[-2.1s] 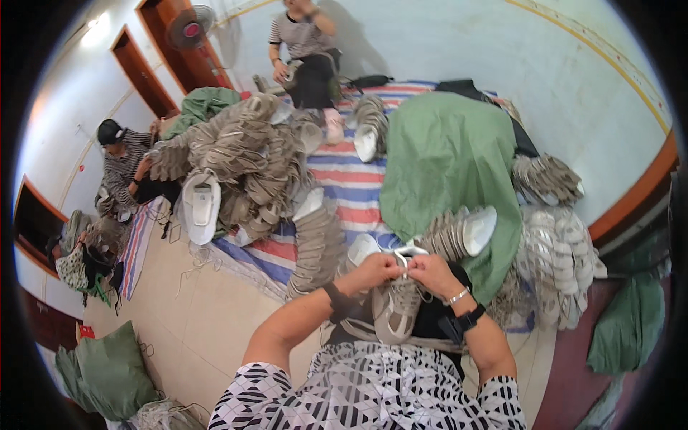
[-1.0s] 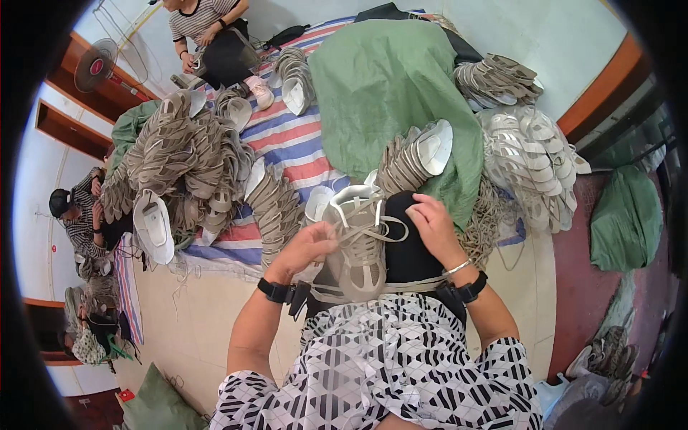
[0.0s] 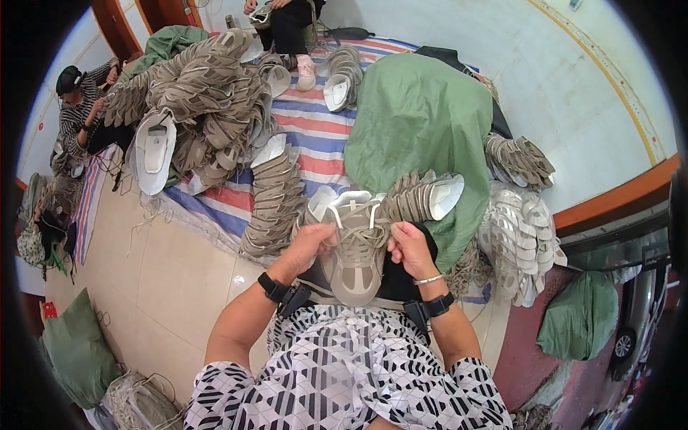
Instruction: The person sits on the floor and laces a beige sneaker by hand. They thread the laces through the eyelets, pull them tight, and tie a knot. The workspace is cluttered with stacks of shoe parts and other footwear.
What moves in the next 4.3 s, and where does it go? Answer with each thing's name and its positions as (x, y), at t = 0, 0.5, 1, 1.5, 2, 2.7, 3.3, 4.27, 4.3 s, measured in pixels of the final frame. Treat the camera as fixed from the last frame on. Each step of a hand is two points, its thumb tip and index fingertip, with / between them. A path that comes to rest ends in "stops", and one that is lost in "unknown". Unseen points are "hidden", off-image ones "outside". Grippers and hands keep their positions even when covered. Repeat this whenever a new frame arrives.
beige sneaker upper: (356, 249) (360, 251) (357, 251) (356, 250) (358, 251) (357, 251) (352, 250) (302, 239) (303, 239)
left hand: (332, 224)/(331, 241) (339, 226)/(339, 244) (332, 229)/(340, 247) (341, 203)/(343, 195) (341, 237)/(336, 242) (344, 251)/(347, 241) (326, 196)/(327, 196) (255, 229)/(272, 225) (256, 230)/(274, 225)
right hand: (395, 225)/(391, 229) (403, 216)/(395, 220) (393, 238)/(389, 240) (400, 228)/(393, 232) (384, 204)/(371, 199) (379, 193)/(380, 192) (383, 224)/(385, 212) (357, 260)/(357, 254) (351, 267)/(352, 261)

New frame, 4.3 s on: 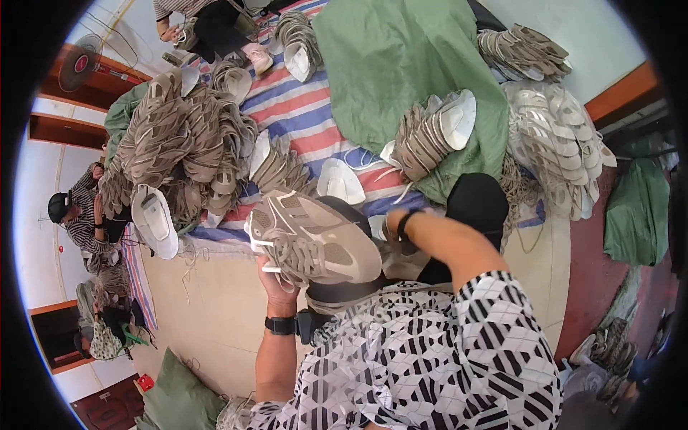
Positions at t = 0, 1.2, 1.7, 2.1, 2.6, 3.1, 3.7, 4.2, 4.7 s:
beige sneaker upper: (314, 239) (295, 207) (315, 199) (332, 193) stops
beige sneaker upper: hidden (376, 243) (376, 214) (376, 228) (375, 230) (386, 238) (382, 226) stops
beige shoelace: hidden hidden hidden hidden hidden (420, 281) (418, 289) (420, 291) (407, 254)
left hand: (265, 252)/(278, 240) (287, 232)/(309, 226) (364, 204)/(355, 180) (375, 197)/(360, 181) (361, 196)/(362, 188) (386, 224)/(380, 193) (416, 292)/(416, 289) (376, 290)/(374, 298) (347, 268)/(346, 263)
right hand: (386, 233)/(385, 226) (353, 246)/(340, 241) (343, 272)/(335, 266) (391, 203)/(399, 190) (405, 219)/(403, 195) (429, 273)/(433, 263) (423, 296)/(430, 290) (470, 301)/(461, 293) (448, 271)/(450, 227)

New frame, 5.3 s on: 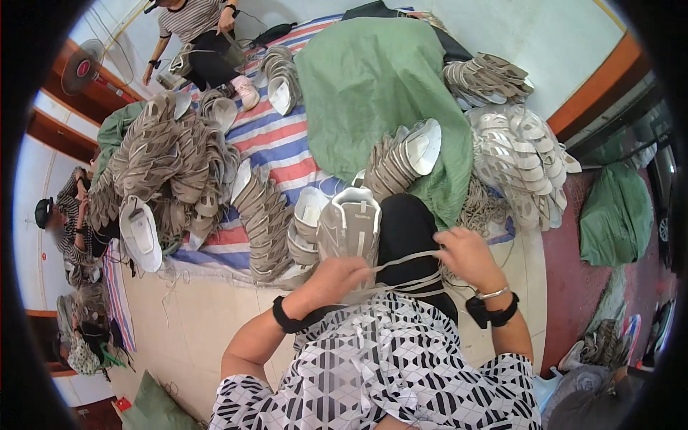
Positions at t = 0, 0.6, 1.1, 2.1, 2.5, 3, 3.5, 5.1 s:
beige sneaker upper: (350, 236) (356, 248) (360, 248) (367, 242) (370, 239) (370, 237) (379, 213) (362, 239)
beige shoelace: (400, 260) (359, 207) (357, 206) (370, 260) (367, 262) (370, 260) (376, 255) (344, 263)
left hand: (368, 271)/(364, 277) (347, 211)/(344, 205) (347, 215)/(342, 201) (352, 255)/(346, 224) (352, 258)/(347, 226) (347, 263)/(357, 250) (365, 256)/(365, 250) (91, 353)/(86, 354)
right hand: (438, 244)/(438, 233) (373, 212)/(375, 212) (365, 209)/(366, 207) (378, 259)/(380, 261) (376, 258)/(377, 259) (379, 258)/(380, 259) (376, 247)/(379, 249) (621, 278)/(621, 273)

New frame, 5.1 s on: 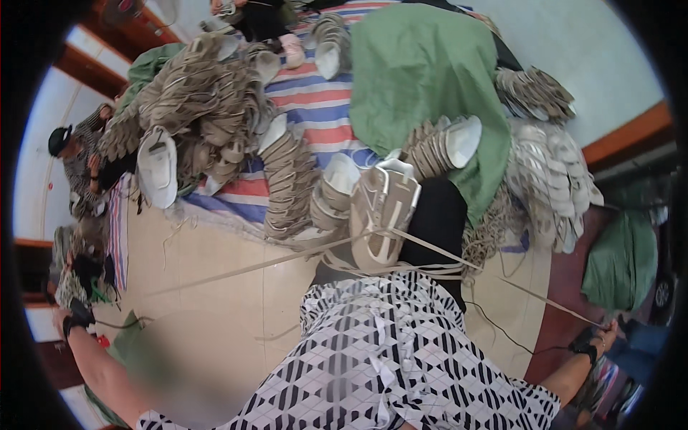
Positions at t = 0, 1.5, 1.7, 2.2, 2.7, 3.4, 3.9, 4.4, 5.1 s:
beige sneaker upper: (382, 215) (378, 212) (380, 206) (376, 207) (377, 199) (379, 205) (385, 211) stops
beige shoelace: (378, 230) (398, 241) (403, 236) (399, 226) (392, 235) (399, 231) (411, 226) (406, 224) (395, 232)
left hand: (77, 281)/(71, 283) (400, 230)/(394, 229) (401, 232)/(396, 229) (403, 211)/(400, 215) (385, 227)/(384, 228) (394, 210)/(393, 207) (383, 197)/(382, 190) (374, 217)/(373, 217) (378, 231)/(368, 232)
right hand: (612, 322)/(613, 318) (400, 240)/(396, 241) (402, 239)/(401, 242) (405, 234)/(406, 228) (401, 233)/(406, 230) (405, 234)/(408, 227) (464, 200)/(460, 204) (451, 207)/(449, 203) (407, 193)/(404, 194)

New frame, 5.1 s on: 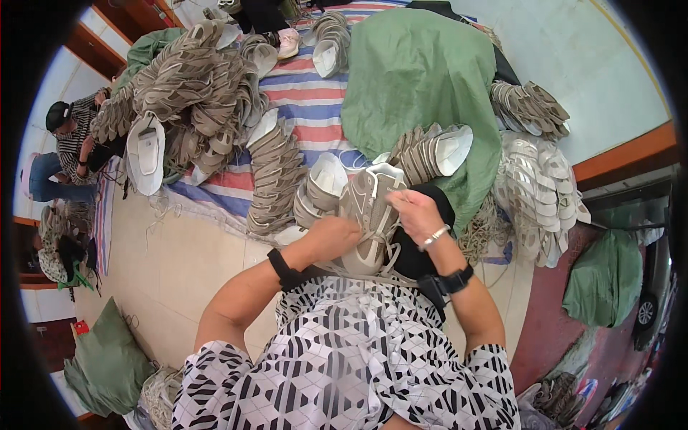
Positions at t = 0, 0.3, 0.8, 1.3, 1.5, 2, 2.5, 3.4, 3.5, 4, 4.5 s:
beige shoelace: (378, 236) (366, 233) (368, 232) (358, 224) (354, 227) (364, 224) (385, 226) (392, 231) (394, 224) (474, 221) (472, 218)
left hand: (361, 234)/(351, 235) (356, 235)/(350, 243) (362, 234)/(355, 237) (356, 234)/(349, 230) (356, 229)/(355, 213) (352, 233)/(358, 223) (356, 231)/(364, 216) (382, 206)/(386, 195) (375, 218)/(382, 197) (355, 222)/(379, 216) (431, 217)/(423, 234)
right hand: (392, 198)/(389, 199) (372, 226)/(368, 233) (369, 232)/(366, 231) (355, 226)/(356, 224) (357, 231)/(359, 230) (371, 226)/(370, 226) (405, 171)/(404, 180) (393, 176)/(382, 181) (403, 172)/(387, 182) (670, 175)/(667, 172) (671, 191)/(670, 192)

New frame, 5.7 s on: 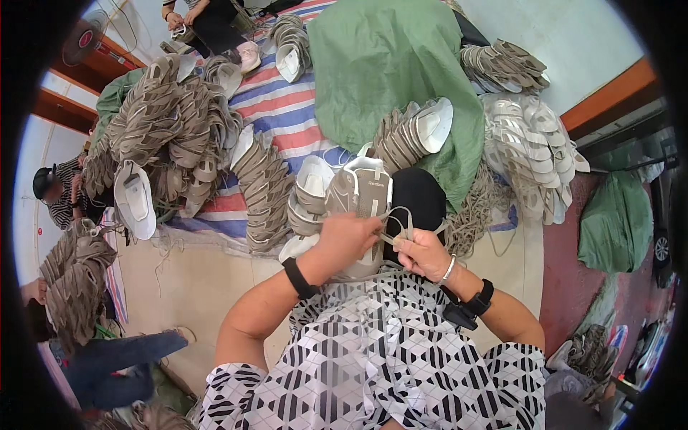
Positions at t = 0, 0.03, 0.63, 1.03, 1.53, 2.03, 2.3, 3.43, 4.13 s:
beige shoelace: (393, 232) (393, 231) (366, 194) (378, 211) (377, 204) (375, 195) (386, 214) (363, 230) (370, 227)
left hand: (375, 239)/(374, 230) (374, 239)/(374, 230) (364, 243)/(360, 227) (357, 242)/(361, 219) (360, 258)/(351, 214) (352, 247)/(348, 212) (368, 224)/(371, 208) (120, 273)/(117, 272) (336, 213)/(341, 220)
right hand: (399, 239)/(398, 248) (399, 238)/(398, 246) (362, 124)/(374, 143) (382, 231)/(391, 223) (406, 160)/(410, 179) (395, 137)/(419, 143) (420, 194)/(440, 180) (530, 296)/(528, 296) (396, 222)/(395, 222)

